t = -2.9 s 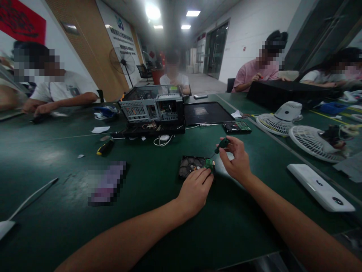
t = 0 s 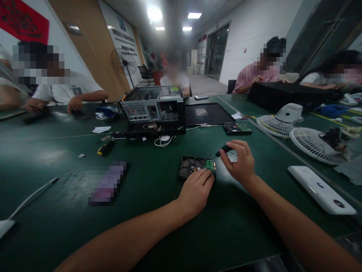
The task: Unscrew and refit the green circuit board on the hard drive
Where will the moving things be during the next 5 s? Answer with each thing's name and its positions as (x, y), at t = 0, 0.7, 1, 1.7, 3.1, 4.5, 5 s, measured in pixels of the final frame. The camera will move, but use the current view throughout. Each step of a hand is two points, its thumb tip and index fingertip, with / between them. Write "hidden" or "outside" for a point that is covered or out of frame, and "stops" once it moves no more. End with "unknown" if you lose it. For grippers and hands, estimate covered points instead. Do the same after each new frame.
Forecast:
left hand: (207, 185)/(215, 175) (208, 184)/(216, 175) (208, 185)/(215, 175) (209, 185)/(215, 175) (212, 190)/(218, 179) stops
right hand: (222, 152)/(226, 144) (217, 156)/(217, 142) (218, 155)/(220, 140) (218, 154)/(221, 139) (220, 153)/(223, 139) stops

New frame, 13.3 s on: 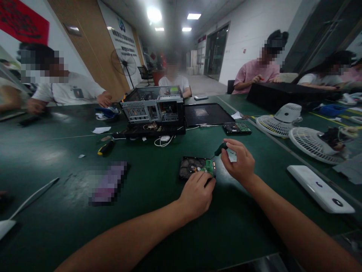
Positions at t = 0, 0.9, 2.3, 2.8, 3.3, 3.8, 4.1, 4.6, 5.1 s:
left hand: (211, 189)/(218, 179) (210, 187)/(217, 179) (213, 194)/(208, 176) stops

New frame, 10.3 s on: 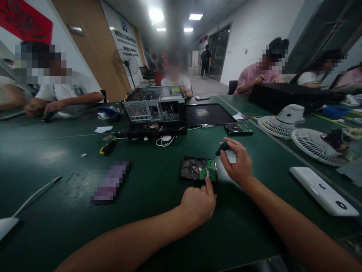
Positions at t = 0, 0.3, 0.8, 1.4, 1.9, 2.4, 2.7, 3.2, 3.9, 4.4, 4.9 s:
dark green-handled screwdriver: (221, 150) (221, 149) (221, 150) (221, 149) (220, 149) (221, 149) (221, 150) (221, 150) (225, 150) (245, 139) (243, 143)
hard drive with green circuit board: (199, 169) (199, 169) (199, 169) (199, 169) (199, 169) (199, 169) (198, 169) (199, 169) (199, 168) (198, 164) (199, 159)
left hand: (213, 195)/(209, 177) (213, 195)/(209, 177) (213, 195)/(209, 177) (213, 195)/(209, 177) (213, 195)/(209, 177) (213, 195)/(209, 177) (212, 195)/(208, 177) (213, 194)/(209, 176) (219, 194)/(210, 175) (216, 188)/(210, 170) (213, 183)/(209, 164)
right hand: (222, 153)/(227, 143) (222, 153)/(227, 143) (223, 153)/(227, 143) (222, 152)/(228, 143) (221, 154)/(226, 142) (222, 153)/(226, 142) (222, 153)/(227, 142) (221, 153)/(228, 142) (221, 151)/(229, 138) (243, 139)/(252, 136) (245, 147)/(245, 144)

